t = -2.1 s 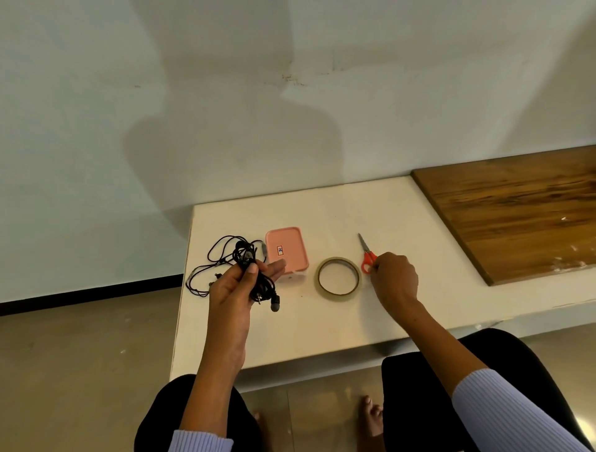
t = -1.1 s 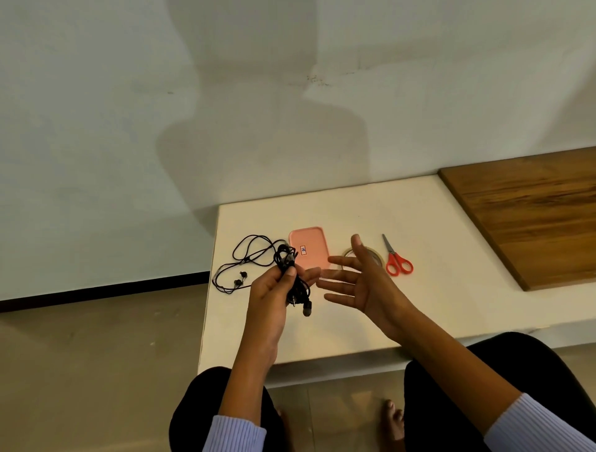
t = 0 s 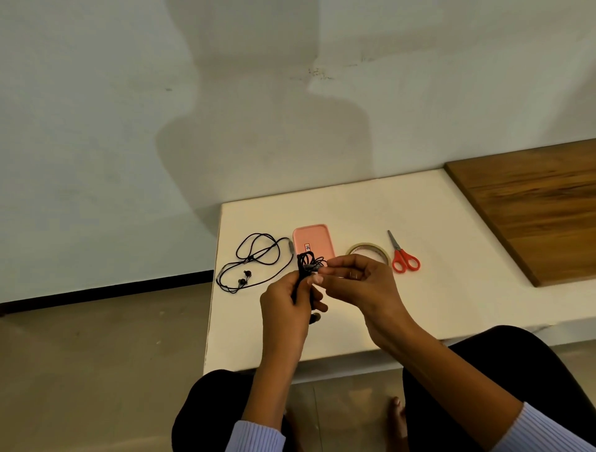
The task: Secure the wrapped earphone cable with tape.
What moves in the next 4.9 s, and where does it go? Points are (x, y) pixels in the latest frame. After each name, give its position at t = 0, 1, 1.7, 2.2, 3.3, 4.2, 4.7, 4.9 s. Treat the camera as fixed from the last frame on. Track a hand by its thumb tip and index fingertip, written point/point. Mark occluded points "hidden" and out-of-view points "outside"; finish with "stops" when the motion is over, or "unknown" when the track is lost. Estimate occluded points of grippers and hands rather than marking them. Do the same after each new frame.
bundled black earphones: (305, 281) (320, 282) (318, 279) (321, 287) (317, 288) (316, 276) stops
left hand: (307, 276)/(319, 273) (311, 268)/(333, 281) (310, 263)/(328, 281) (321, 269)/(338, 263) (308, 274)/(320, 285) (314, 265)/(333, 277) (314, 268)/(333, 279) (313, 263)/(336, 280)
right hand: (317, 281)/(325, 265) (318, 275)/(330, 264) (325, 280)/(328, 277) (327, 283)/(325, 279) (322, 283)/(328, 282) (328, 265)/(328, 266) (330, 265)/(320, 265) (326, 264)/(321, 270)

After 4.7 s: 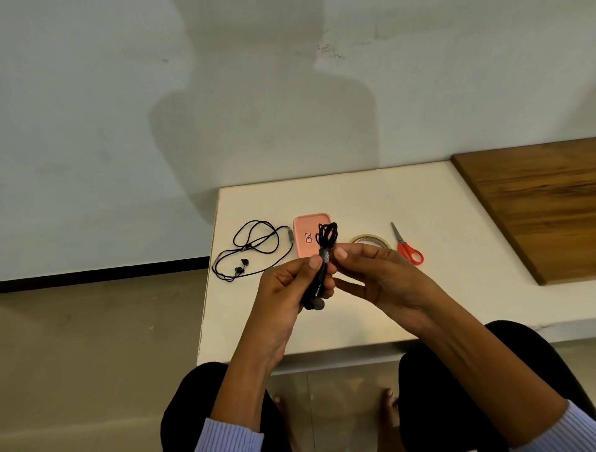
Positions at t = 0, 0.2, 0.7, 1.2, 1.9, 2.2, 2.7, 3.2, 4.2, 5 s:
bundled black earphones: (320, 267) (322, 266) (330, 262) (320, 256) (325, 276) (323, 276) (320, 276) (320, 272) (333, 262) (324, 260)
left hand: (319, 259)/(339, 272) (319, 254)/(343, 273) (328, 260)/(337, 263) (321, 261)/(320, 259) (325, 269)/(334, 275) (321, 261)/(337, 276) (320, 261)/(334, 284) (321, 259)/(336, 274) (332, 261)/(338, 266) (322, 251)/(340, 268)
right hand: (337, 257)/(325, 256) (332, 255)/(327, 262) (338, 256)/(333, 250) (334, 262)/(330, 259) (335, 271)/(326, 269) (331, 267)/(319, 265) (326, 266)/(321, 269) (327, 261)/(321, 265) (336, 253)/(343, 262) (335, 252)/(327, 241)

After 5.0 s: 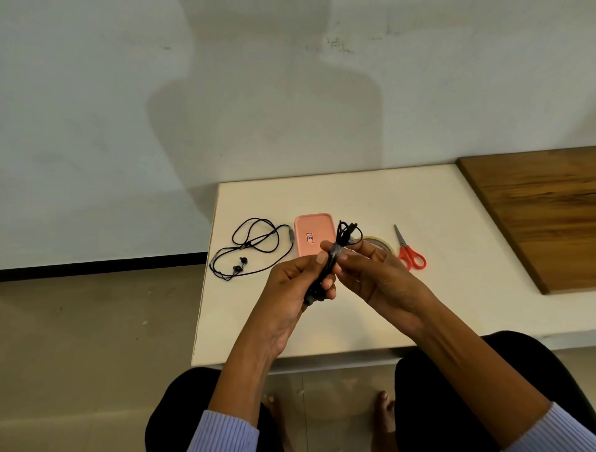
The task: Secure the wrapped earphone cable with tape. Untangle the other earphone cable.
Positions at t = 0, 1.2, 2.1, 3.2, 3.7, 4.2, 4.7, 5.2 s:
bundled black earphones: (329, 264) (266, 293) (249, 314) (245, 328) (234, 317) (223, 345) stops
loose black earphones: (247, 245) (247, 245) (247, 245) (290, 169) (362, 257) (344, 280) (351, 267) (357, 275)
left hand: (327, 254)/(344, 272) (223, 258)/(240, 263) (196, 263)/(211, 260) (275, 303)/(280, 320) (263, 288)/(269, 298) (299, 307)/(307, 275) (354, 346)/(340, 307) (323, 323)/(316, 310)
right hand: (340, 256)/(331, 244) (261, 302)/(266, 286) (229, 279)/(234, 235) (281, 159)/(285, 156) (354, 247)/(352, 243) (340, 270)/(338, 266) (352, 256)/(346, 252) (363, 268)/(358, 267)

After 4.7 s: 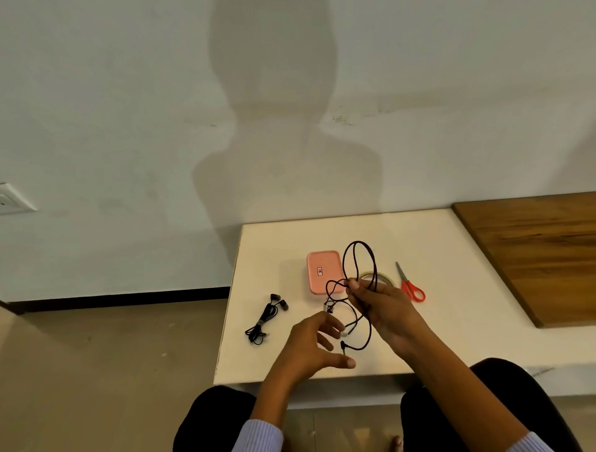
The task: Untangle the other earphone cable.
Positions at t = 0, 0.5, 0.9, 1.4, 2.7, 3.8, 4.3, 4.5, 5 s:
loose black earphones: (352, 294) (357, 301) (342, 316) (332, 327) (340, 327) (343, 325) (336, 313) (338, 314) (332, 304)
left hand: (356, 364)/(344, 330) (328, 340)/(322, 329) (306, 308)/(307, 301) (304, 311)/(311, 308) (334, 315)/(330, 301) (338, 305)/(340, 289) (296, 297)/(297, 282) (324, 312)/(327, 275) (300, 288)/(304, 282)
right hand: (353, 284)/(348, 281) (363, 296)/(360, 296) (374, 318)/(376, 286) (313, 315)/(309, 306) (332, 312)/(328, 308) (335, 303)/(333, 303) (356, 299)/(357, 303) (342, 304)/(341, 307) (360, 288)/(360, 291)

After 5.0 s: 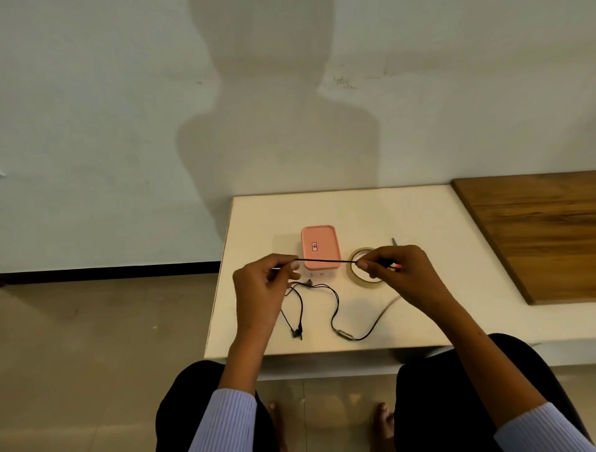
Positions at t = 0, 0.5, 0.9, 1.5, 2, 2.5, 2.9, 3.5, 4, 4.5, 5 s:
loose black earphones: (328, 280) (331, 295) (326, 280) (325, 283) (334, 295) (324, 276) (330, 282) (329, 283) (335, 273) (334, 226) (338, 219)
left hand: (295, 263)/(300, 257) (332, 276)/(338, 262) (289, 263)/(291, 248) (308, 260)/(314, 252) (340, 275)/(347, 248) (286, 254)/(291, 236) (325, 263)/(332, 256) (324, 260)/(326, 249) (336, 244)/(335, 248) (352, 180)/(343, 188) (345, 179)/(332, 189)
right hand: (358, 264)/(358, 267) (333, 273)/(333, 275) (367, 259)/(365, 260) (348, 264)/(347, 264) (345, 266)/(344, 268) (362, 258)/(362, 259) (341, 265)/(339, 268) (339, 266)/(331, 261) (336, 259)/(338, 254) (352, 219)/(358, 209) (361, 207)/(359, 209)

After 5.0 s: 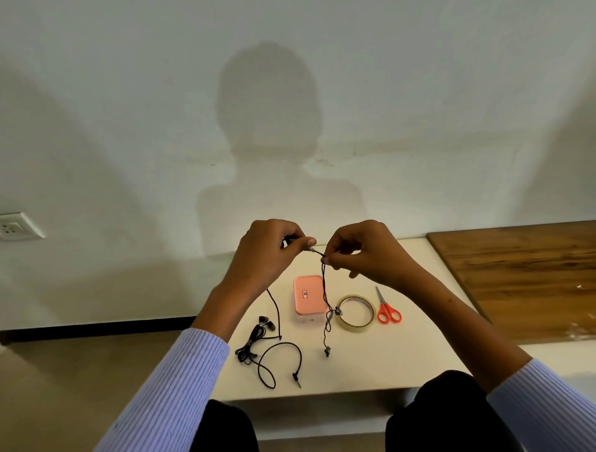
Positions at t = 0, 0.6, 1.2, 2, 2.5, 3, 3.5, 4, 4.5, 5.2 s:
loose black earphones: (312, 266) (313, 264) (311, 254) (290, 253) (283, 261) (285, 281) (324, 321) (319, 323) (319, 324) (305, 330)
left hand: (314, 236)/(307, 243) (311, 240)/(304, 246) (309, 234)/(303, 242) (286, 236)/(285, 246) (277, 245)/(277, 257) (281, 271)/(287, 266) (333, 292)/(334, 292) (318, 292)/(314, 297) (318, 287)/(315, 290) (299, 290)/(298, 295)
right hand: (329, 256)/(327, 258) (331, 257)/(328, 252) (328, 250)/(329, 261) (356, 286)/(352, 288) (365, 301)/(360, 299) (364, 305)/(362, 310) (341, 296)/(340, 294) (345, 313)/(340, 307) (342, 299)/(330, 306) (357, 316)/(354, 316)

